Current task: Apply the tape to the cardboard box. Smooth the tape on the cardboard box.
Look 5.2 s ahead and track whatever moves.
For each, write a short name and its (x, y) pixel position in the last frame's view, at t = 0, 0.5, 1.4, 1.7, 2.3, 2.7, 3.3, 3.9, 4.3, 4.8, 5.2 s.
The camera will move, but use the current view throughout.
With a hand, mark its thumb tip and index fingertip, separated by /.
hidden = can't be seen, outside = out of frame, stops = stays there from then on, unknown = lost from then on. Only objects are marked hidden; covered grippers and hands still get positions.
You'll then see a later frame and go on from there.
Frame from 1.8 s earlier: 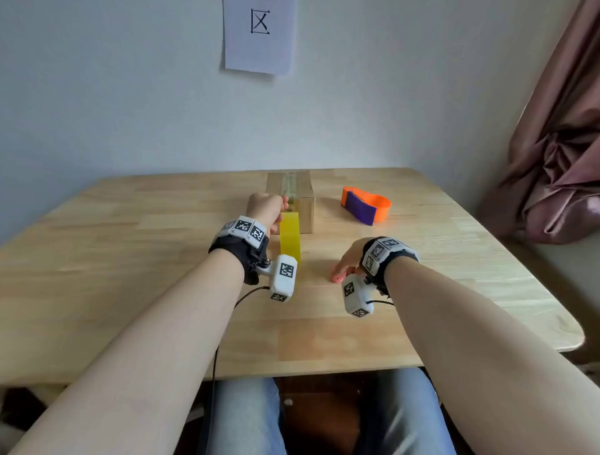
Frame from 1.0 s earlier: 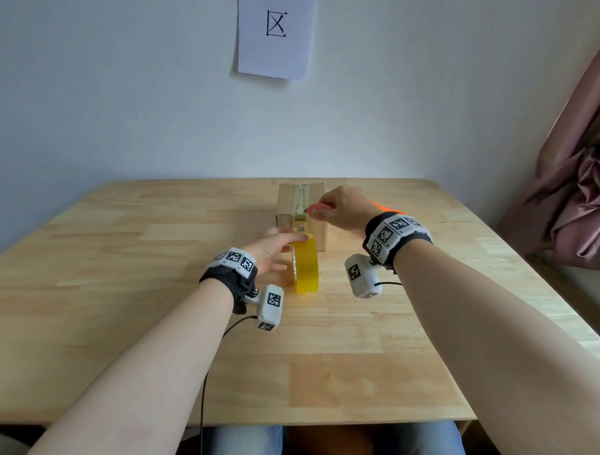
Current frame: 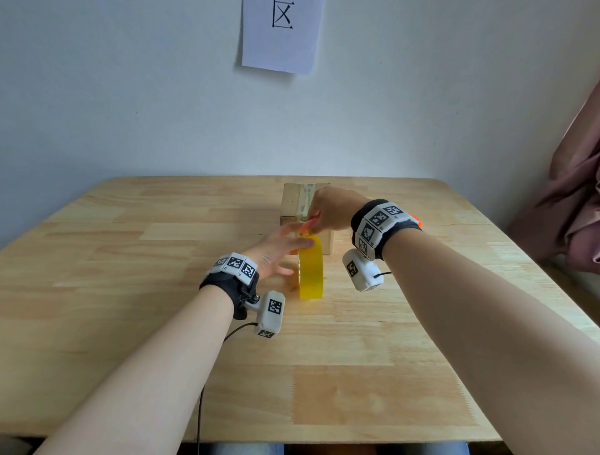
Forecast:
yellow tape roll: (310, 267) (311, 267) (313, 270) (313, 270) (322, 273) (388, 259) (409, 263) stops
small pink cutter: (309, 224) (318, 225) (352, 258) (364, 277) (360, 272) stops
left hand: (319, 245)/(312, 226) (317, 245)/(314, 230) (320, 247)/(315, 234) (320, 245)/(312, 236) (315, 231)/(315, 240) (314, 236)/(310, 242) (314, 240)/(309, 244) (308, 240)/(304, 242) (308, 239)/(306, 242) (309, 238)/(308, 244) (308, 250)/(305, 254)
right hand: (302, 231)/(310, 229) (317, 231)/(319, 228) (349, 261)/(357, 264) (350, 276)/(374, 280) (304, 245)/(318, 261) (365, 242)/(385, 242) (364, 229)/(380, 242) (298, 220)/(305, 207) (296, 223)/(304, 206) (296, 228)/(303, 207) (296, 235)/(303, 208)

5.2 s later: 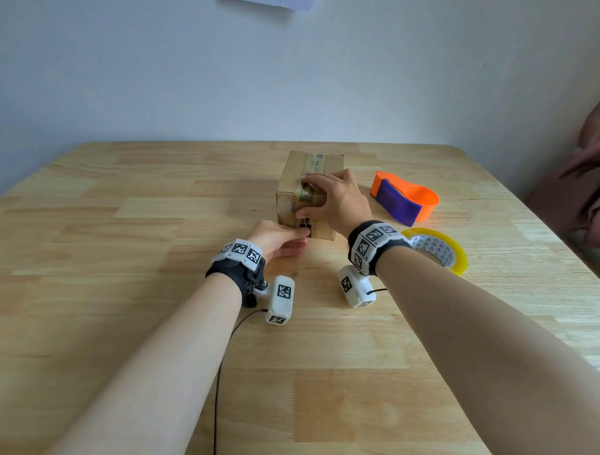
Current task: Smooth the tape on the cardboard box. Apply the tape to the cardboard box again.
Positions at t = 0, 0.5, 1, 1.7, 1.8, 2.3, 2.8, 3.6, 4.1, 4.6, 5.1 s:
yellow tape roll: (435, 251) (435, 251) (435, 251) (435, 251) (435, 251) (435, 251) (435, 251) (429, 276) (352, 275) (330, 269) (331, 267)
left hand: (309, 231)/(305, 234) (306, 234)/(302, 235) (305, 235)/(302, 235) (307, 235)/(303, 237) (306, 236)/(302, 236) (306, 236)/(302, 236) (312, 231)/(307, 234) (346, 243)/(346, 240) (348, 241)/(344, 237) (332, 240)/(327, 231) (334, 245)/(331, 237)
right hand: (295, 214)/(303, 180) (296, 209)/(303, 180) (297, 222)/(303, 186) (300, 218)/(304, 180) (303, 222)/(303, 181) (304, 223)/(304, 178) (311, 215)/(299, 171) (401, 269)/(404, 232) (349, 223)/(357, 207) (320, 228)/(319, 216) (317, 217)/(315, 214)

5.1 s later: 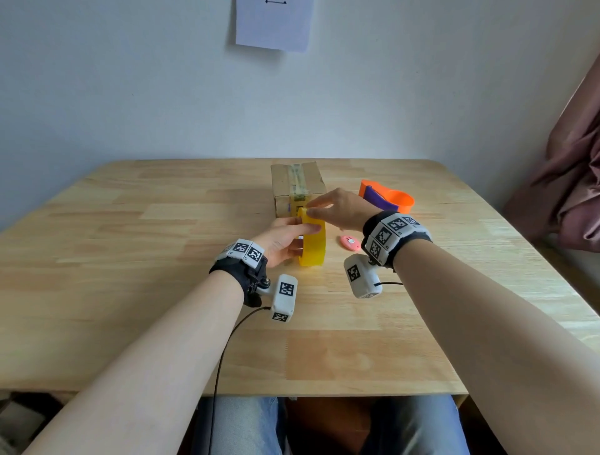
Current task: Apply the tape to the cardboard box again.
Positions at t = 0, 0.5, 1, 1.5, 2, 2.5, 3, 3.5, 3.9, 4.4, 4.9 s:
yellow tape roll: (312, 236) (318, 242) (322, 244) (321, 246) (321, 247) (322, 247) (319, 243) stops
left hand: (321, 233)/(319, 227) (334, 251)/(327, 239) (337, 253)/(330, 239) (336, 254)/(328, 243) (347, 236)/(336, 232) (349, 234)/(334, 230) (343, 229)/(329, 226) (339, 235)/(328, 232) (347, 234)/(332, 231) (340, 241)/(332, 234) (342, 239)/(331, 234)
right hand: (307, 209)/(306, 209) (311, 206)/(314, 203) (309, 215)/(321, 212) (311, 212)/(325, 209) (307, 213)/(327, 209) (310, 211)/(333, 204) (321, 200)/(330, 211) (334, 213)/(337, 215) (335, 206)/(340, 208) (336, 211)/(343, 214) (330, 207)/(343, 212)

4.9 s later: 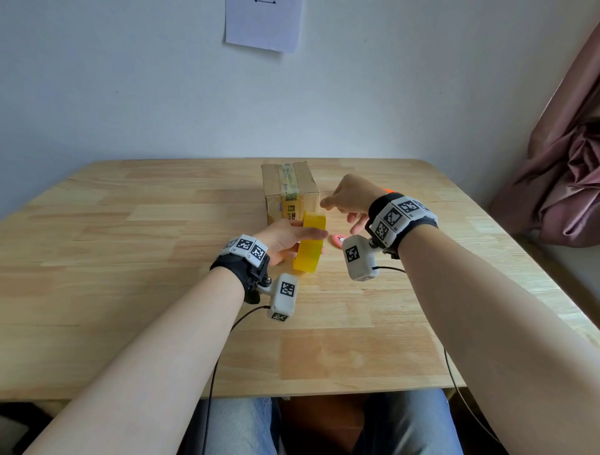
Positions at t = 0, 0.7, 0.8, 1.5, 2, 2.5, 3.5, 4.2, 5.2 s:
yellow tape roll: (310, 243) (315, 244) (316, 244) (320, 244) (318, 243) (323, 242) stops
left hand: (334, 238)/(323, 233) (329, 222)/(321, 230) (330, 221)/(321, 228) (327, 215)/(326, 228) (321, 209)/(321, 226) (323, 202)/(310, 201) (325, 202)/(321, 202) (322, 200)/(321, 201) (318, 204)/(318, 203)
right hand: (322, 207)/(335, 211) (325, 209)/(334, 211) (323, 205)/(332, 210) (328, 209)/(330, 211) (316, 196)/(320, 196) (324, 191)/(329, 192) (326, 192)/(331, 192) (324, 208)/(322, 203) (313, 211)/(321, 211)

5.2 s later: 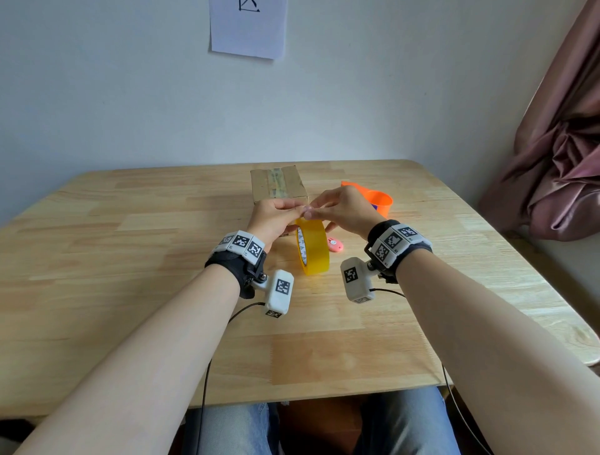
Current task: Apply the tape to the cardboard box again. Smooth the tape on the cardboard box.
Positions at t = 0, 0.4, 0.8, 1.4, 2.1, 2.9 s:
yellow tape roll: (312, 246) (314, 248) (314, 248) (321, 240) (369, 246) hidden
cardboard box: (278, 195) (278, 195) (278, 195) (278, 195) (278, 195) (279, 209)
left hand: (305, 208)/(306, 207) (310, 225)/(307, 213) (312, 236)/(304, 212) (309, 222)/(309, 209) (311, 199)/(315, 199) (258, 205)/(250, 199)
right hand: (300, 215)/(308, 215) (303, 208)/(310, 212) (302, 217)/(315, 219) (300, 214)/(310, 229) (341, 235)/(368, 230) (311, 210)/(309, 218)

